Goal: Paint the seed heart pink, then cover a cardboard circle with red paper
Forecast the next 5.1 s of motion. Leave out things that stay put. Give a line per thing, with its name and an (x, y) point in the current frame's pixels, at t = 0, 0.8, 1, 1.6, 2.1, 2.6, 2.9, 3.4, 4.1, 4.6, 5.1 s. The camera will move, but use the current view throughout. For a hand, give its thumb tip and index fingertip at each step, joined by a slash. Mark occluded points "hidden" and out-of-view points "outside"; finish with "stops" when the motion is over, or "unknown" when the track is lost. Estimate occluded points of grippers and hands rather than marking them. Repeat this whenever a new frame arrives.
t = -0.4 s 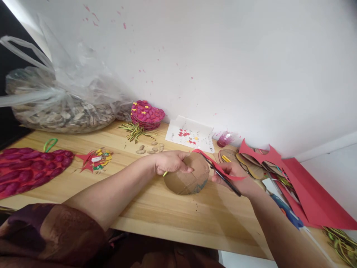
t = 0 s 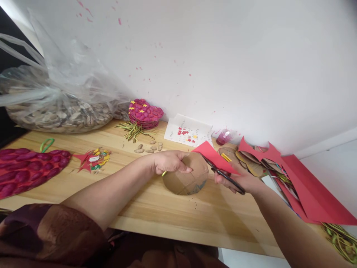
cardboard circle with red paper face and yarn loop: (186, 174) (187, 174) (187, 174) (188, 175) (187, 176) (187, 177) (187, 179) (187, 183) (188, 187) (195, 162) (189, 147)
black scissors: hidden hidden hidden (225, 170) (222, 171) (224, 172) (224, 171) (230, 171) (235, 169) (234, 180) (226, 174)
red paper scrap: (214, 156) (203, 146) (207, 148) (208, 149) (210, 150) (211, 153) (212, 156) (214, 159) (196, 159) stops
left hand: (196, 174)/(201, 169) (197, 173)/(203, 166) (196, 173)/(203, 166) (199, 174)/(203, 168) (197, 176)/(206, 167) (196, 179)/(204, 173) (195, 182)/(202, 178) (196, 187)/(203, 183) (197, 191)/(204, 188) (193, 159)/(200, 153) (190, 143)/(193, 134)

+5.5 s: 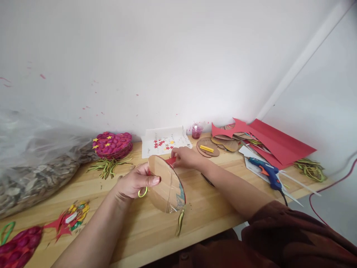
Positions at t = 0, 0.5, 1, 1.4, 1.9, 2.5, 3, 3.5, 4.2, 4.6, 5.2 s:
cardboard circle with red paper face and yarn loop: (166, 185) (168, 188) (168, 166) (144, 148) (144, 148) (153, 149) (173, 164) (177, 162) (180, 153) (179, 154) (173, 159)
black scissors: (208, 179) (208, 179) (208, 179) (208, 179) (204, 173) (211, 159) stops
red paper scrap: (171, 160) (180, 158) (242, 125) (238, 127) stops
left hand: (159, 180)/(169, 171) (161, 184)/(169, 174) (166, 168)/(167, 161) (143, 145)/(140, 136) (144, 144)/(140, 137) (156, 152)/(156, 141) (171, 171)/(186, 166) (169, 166)/(182, 164) (153, 152)/(159, 149) (158, 150)/(153, 145) (168, 160)/(166, 159)
right hand: (172, 167)/(172, 159) (189, 151)/(191, 151) (242, 121)/(244, 122) (212, 166)/(215, 165) (210, 174)/(212, 173) (189, 164)/(183, 169) (183, 152)/(174, 154) (185, 150)/(184, 153) (189, 146)/(187, 148) (188, 147)/(186, 150) (186, 150)/(184, 151)

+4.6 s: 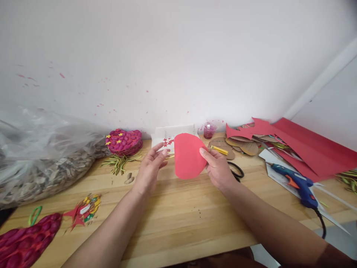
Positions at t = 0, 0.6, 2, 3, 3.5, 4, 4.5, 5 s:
cardboard circle with red paper face and yarn loop: (190, 156) (183, 161) (189, 159) (190, 157) (189, 157) (219, 217) (192, 198) (191, 198)
left hand: (167, 151)/(163, 144) (177, 162)/(175, 160) (178, 161)/(168, 139) (183, 167)/(177, 153) (181, 169)/(176, 151) (204, 230)/(197, 198) (180, 207)/(179, 189) (177, 203)/(181, 188)
right hand: (200, 149)/(198, 151) (198, 152)/(195, 152) (199, 151)/(200, 154) (199, 151)/(201, 153) (199, 152)/(200, 154) (232, 208)/(223, 196) (201, 198)/(203, 197) (199, 198)/(202, 196)

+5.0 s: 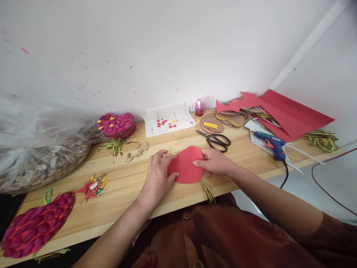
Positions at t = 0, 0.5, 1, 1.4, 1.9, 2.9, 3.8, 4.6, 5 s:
left hand: (175, 170)/(177, 158) (178, 176)/(190, 169) (177, 176)/(190, 168) (191, 176)/(190, 164) (191, 177)/(191, 166) (189, 174)/(188, 163) (186, 178)/(188, 165) (170, 176)/(176, 174) (169, 176)/(177, 175)
right hand: (193, 164)/(195, 163) (193, 163)/(197, 160) (197, 164)/(192, 159) (197, 164)/(192, 162) (199, 165)/(190, 161) (204, 148)/(195, 144) (196, 164)/(186, 160) (196, 164)/(184, 161) (196, 165)/(184, 164)

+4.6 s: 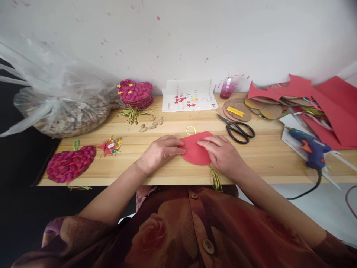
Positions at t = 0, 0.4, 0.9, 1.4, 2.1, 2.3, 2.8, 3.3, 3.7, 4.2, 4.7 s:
left hand: (180, 153)/(186, 153) (179, 154)/(187, 154) (179, 155)/(188, 155) (179, 155)/(188, 155) (179, 153)/(186, 153) (178, 147)/(184, 143) (191, 151)/(197, 147) (198, 157)/(201, 149) (191, 156)/(205, 150) (191, 157)/(209, 152) (191, 158)/(209, 152)
right hand: (209, 149)/(197, 143) (209, 149)/(196, 145) (210, 148)/(197, 146) (211, 148)/(199, 146) (204, 151)/(199, 148) (204, 151)/(200, 147) (204, 151)/(200, 148) (222, 138)/(219, 136) (222, 139)/(219, 140) (225, 147)/(220, 144) (225, 161)/(220, 153)

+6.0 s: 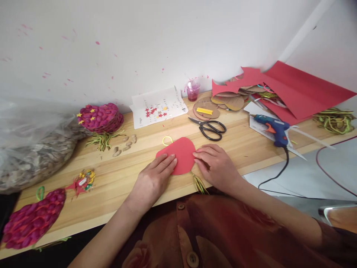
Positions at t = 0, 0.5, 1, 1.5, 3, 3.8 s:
left hand: (166, 171)/(177, 162) (170, 169)/(181, 160) (176, 173)/(182, 163) (162, 170)/(168, 160) (157, 176)/(167, 170) (159, 176)/(168, 171)
right hand: (198, 159)/(193, 157) (197, 163)/(192, 155) (182, 181)/(175, 161) (182, 171)/(174, 157) stops

